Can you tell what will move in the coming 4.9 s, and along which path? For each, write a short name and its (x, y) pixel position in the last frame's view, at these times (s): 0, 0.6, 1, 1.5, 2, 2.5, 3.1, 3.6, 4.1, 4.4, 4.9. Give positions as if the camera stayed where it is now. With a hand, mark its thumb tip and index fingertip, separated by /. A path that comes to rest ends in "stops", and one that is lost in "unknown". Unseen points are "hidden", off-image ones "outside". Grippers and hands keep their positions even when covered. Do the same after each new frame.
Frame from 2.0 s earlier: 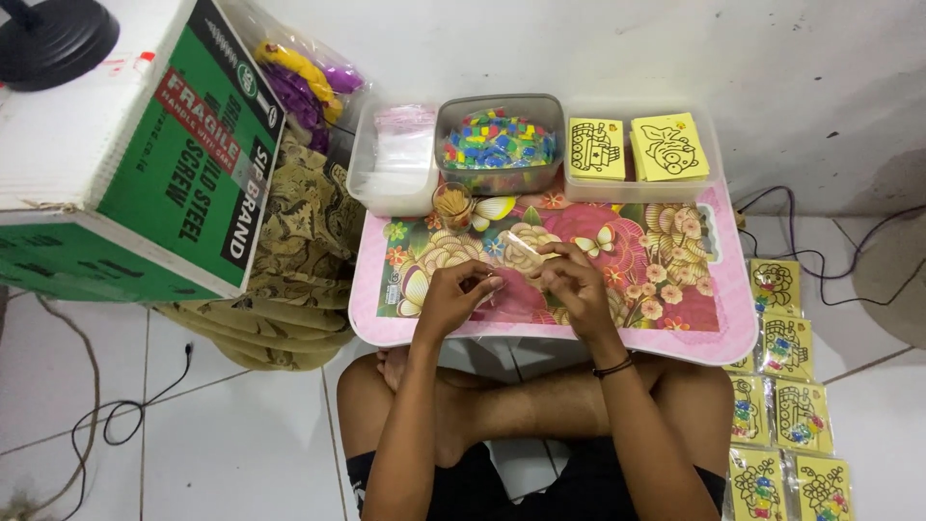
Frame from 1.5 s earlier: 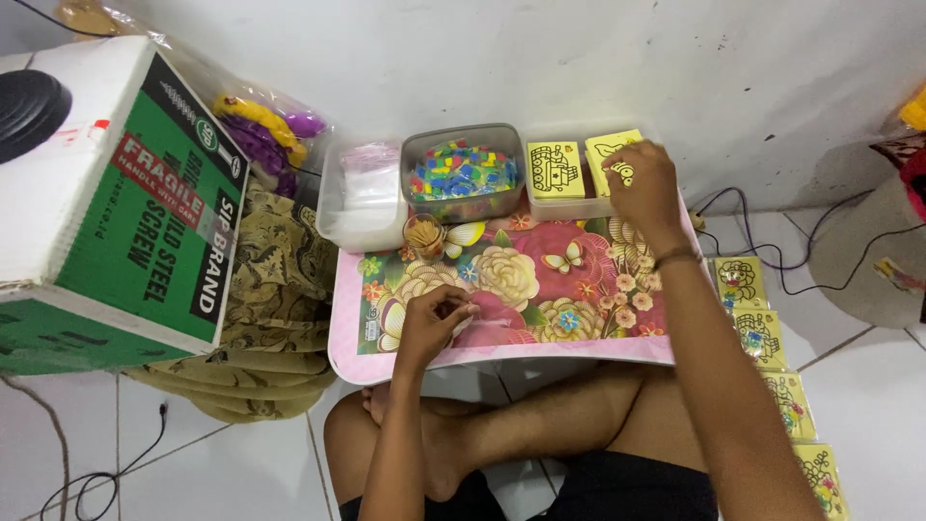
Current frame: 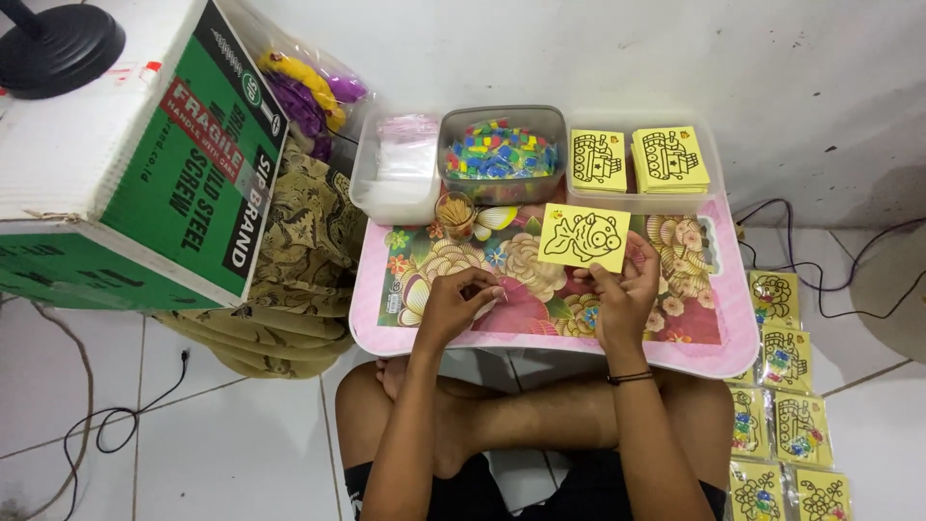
yellow fish picture card: (584, 237) (555, 256) (555, 263) (548, 273) (542, 279) (521, 294) (533, 269) (520, 277) (517, 291) (516, 292) (515, 270)
clear plastic bag: (501, 307) (496, 310) (496, 309) (490, 326) (490, 326) (498, 321) (518, 280) (529, 276) (526, 290) (527, 289) (539, 264)
left hand: (502, 296)/(499, 287) (498, 298)/(500, 288) (497, 295)/(499, 290) (500, 299)/(501, 294) (501, 298)/(500, 296) (498, 298)/(497, 292) (457, 268)/(483, 266) (486, 283)/(491, 294) (487, 284)/(495, 285) (487, 284)/(496, 280) (486, 283)/(495, 275)
right hand: (594, 266)/(631, 234) (585, 273)/(599, 243) (594, 271)/(598, 246) (585, 272)/(584, 248) (580, 273)/(576, 253) (565, 283)/(554, 266) (575, 274)/(579, 257) (564, 280)/(564, 264) (556, 285)/(554, 257) (555, 287)/(552, 259) (590, 260)/(577, 265)

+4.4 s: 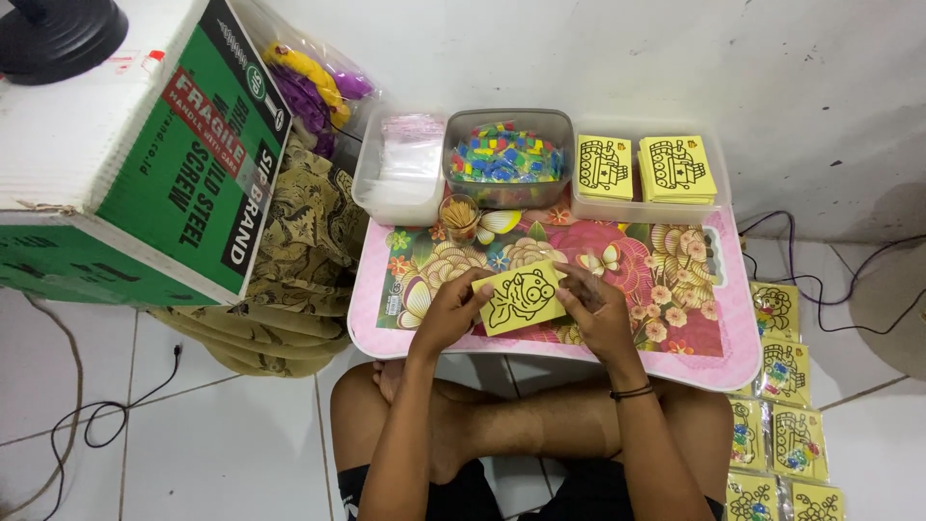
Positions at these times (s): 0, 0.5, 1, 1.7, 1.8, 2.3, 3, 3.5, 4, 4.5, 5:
yellow fish picture card: (519, 297) (519, 274) (522, 271) (514, 276) (514, 275) (518, 266) (520, 277) (515, 277) (515, 279) (510, 275) (509, 273)
clear plastic bag: (530, 294) (542, 268) (539, 267) (526, 274) (527, 274) (535, 263) (539, 274) (536, 277) (535, 278) (530, 278) (529, 269)
thin wooden stick: hidden hidden hidden hidden hidden (593, 206) (592, 258) hidden hidden hidden hidden
right hand: (558, 292)/(555, 263) (594, 266)/(581, 270) (573, 208)/(578, 204) (477, 228)/(475, 225) (478, 226)/(478, 224) (601, 211)/(604, 202) (599, 264)/(599, 252) (542, 290)/(545, 278) (540, 297)/(533, 284) (541, 291)/(533, 288) (588, 231)/(560, 240)

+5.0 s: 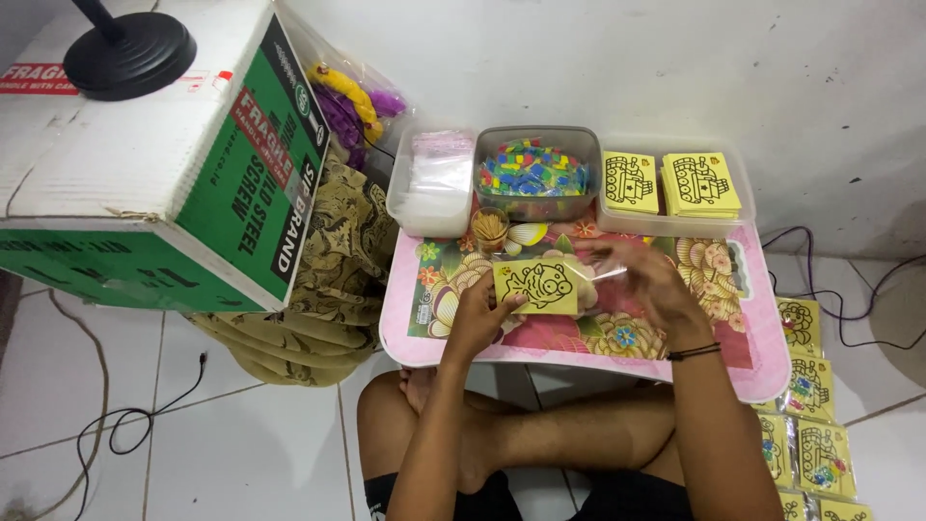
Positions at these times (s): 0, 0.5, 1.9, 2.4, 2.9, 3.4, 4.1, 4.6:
strip of colored sand packets: hidden hidden (652, 238) (625, 274) (633, 276) (625, 282) (559, 285) (553, 284)
right hand: (616, 246)/(587, 254) (554, 179)/(553, 163) (657, 240)/(668, 225) (628, 277)/(633, 257) (636, 277)/(641, 262) (638, 279)/(640, 265) (579, 277)/(588, 266) (561, 283)/(580, 256)

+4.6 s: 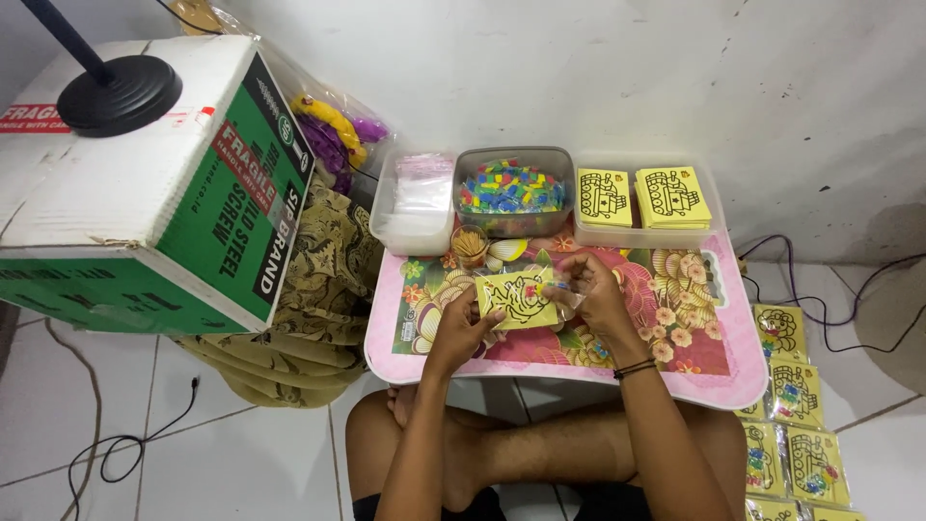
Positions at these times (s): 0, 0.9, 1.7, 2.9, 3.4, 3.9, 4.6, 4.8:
yellow fish picture card: (518, 298) (511, 317) (496, 292) (522, 322) (528, 317) (528, 314) (709, 314) (820, 358)
clear plastic bag: (531, 297) (524, 316) (508, 288) (522, 320) (528, 315) (528, 313) (706, 314) (820, 358)
strip of colored sand packets: (532, 292) (524, 303) (491, 284) (531, 333) (537, 328) (538, 326) (710, 336) (828, 379)
left hand: (504, 315)/(498, 298) (504, 311)/(494, 325) (474, 289)/(482, 300) (499, 315)/(485, 270) (500, 316)/(488, 276) (497, 314)/(488, 277) (496, 307)/(495, 287) (498, 308)/(498, 285)
right hand: (541, 291)/(559, 265) (534, 305)/(542, 299) (546, 298)/(537, 287) (539, 299)/(545, 312) (547, 289)/(558, 310) (549, 297)/(559, 269) (742, 312)/(742, 296) (854, 358)/(860, 337)

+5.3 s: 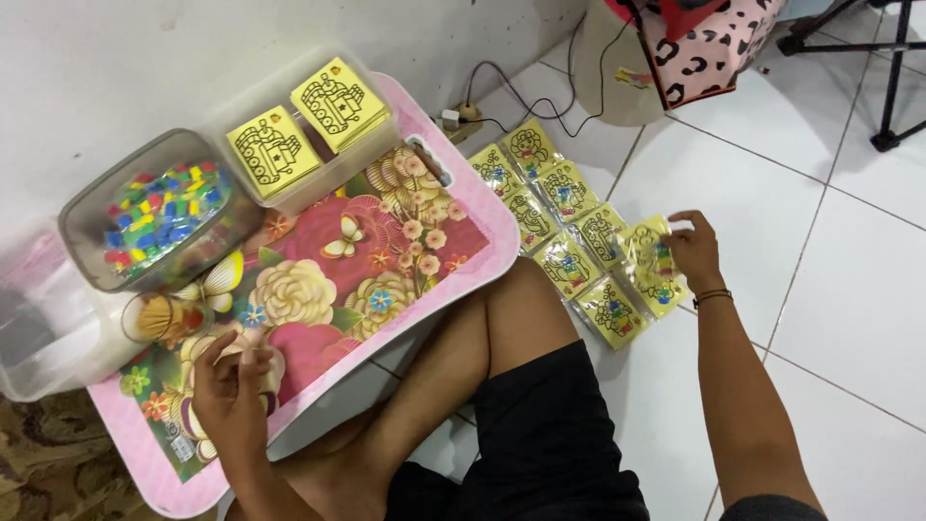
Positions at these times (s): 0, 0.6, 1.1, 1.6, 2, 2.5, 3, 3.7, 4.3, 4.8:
yellow fish picture card: (651, 252) (654, 275) (637, 272) hidden hidden hidden hidden (602, 316) stops
clear plastic bag: (651, 252) (654, 272) (637, 272) hidden hidden hidden hidden (602, 316) stops
clear plastic bag: hidden hidden hidden hidden hidden (32, 301) (22, 323) (253, 375) (265, 365) (269, 387)
left hand: (249, 356)/(233, 337) (252, 354)/(243, 340) (253, 356)/(251, 340) (253, 362)/(252, 345) (235, 361)/(240, 347) (222, 363)/(229, 345) (226, 360)/(233, 344) (223, 362)/(228, 347) (251, 368)/(235, 341) (263, 371)/(230, 341)
right hand: (665, 239)/(669, 220) (655, 263)/(660, 247) (618, 284)/(630, 239) (575, 164)/(581, 128) (103, 249)/(31, 215) (73, 313)/(51, 314) (65, 325)/(51, 324) (306, 378)/(303, 388) (270, 349)/(243, 290) (276, 358)/(248, 311)

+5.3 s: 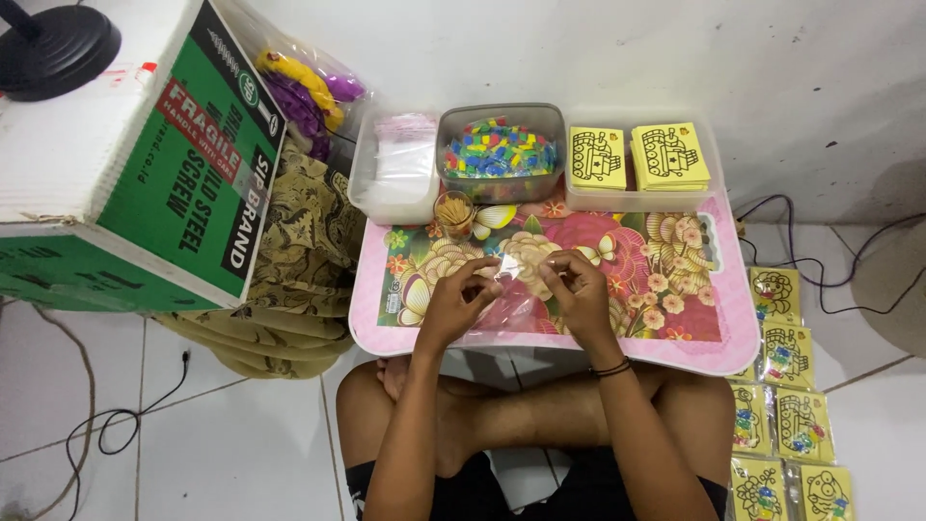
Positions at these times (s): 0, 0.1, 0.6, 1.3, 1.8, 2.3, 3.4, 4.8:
clear plastic bag: (506, 295) (504, 298) (516, 300) (505, 302) (507, 302) (506, 297) (498, 301) (487, 319)
yellow tank picture card: (596, 158) (596, 158) (596, 158) (601, 155) (613, 137) (626, 123) (579, 243) (567, 262)
left hand: (504, 288)/(501, 266) (503, 290)/(504, 273) (506, 293)/(502, 289) (507, 287)/(505, 288) (506, 287)/(502, 282) (505, 284)/(502, 284) (501, 293)/(502, 290) (501, 298)/(502, 292)
right hand: (539, 269)/(539, 273) (545, 264)/(546, 269) (579, 241)/(590, 227) (612, 178)/(634, 180) (641, 149)/(649, 167) (660, 146)/(655, 146) (612, 242)/(630, 215) (591, 244)/(600, 216)

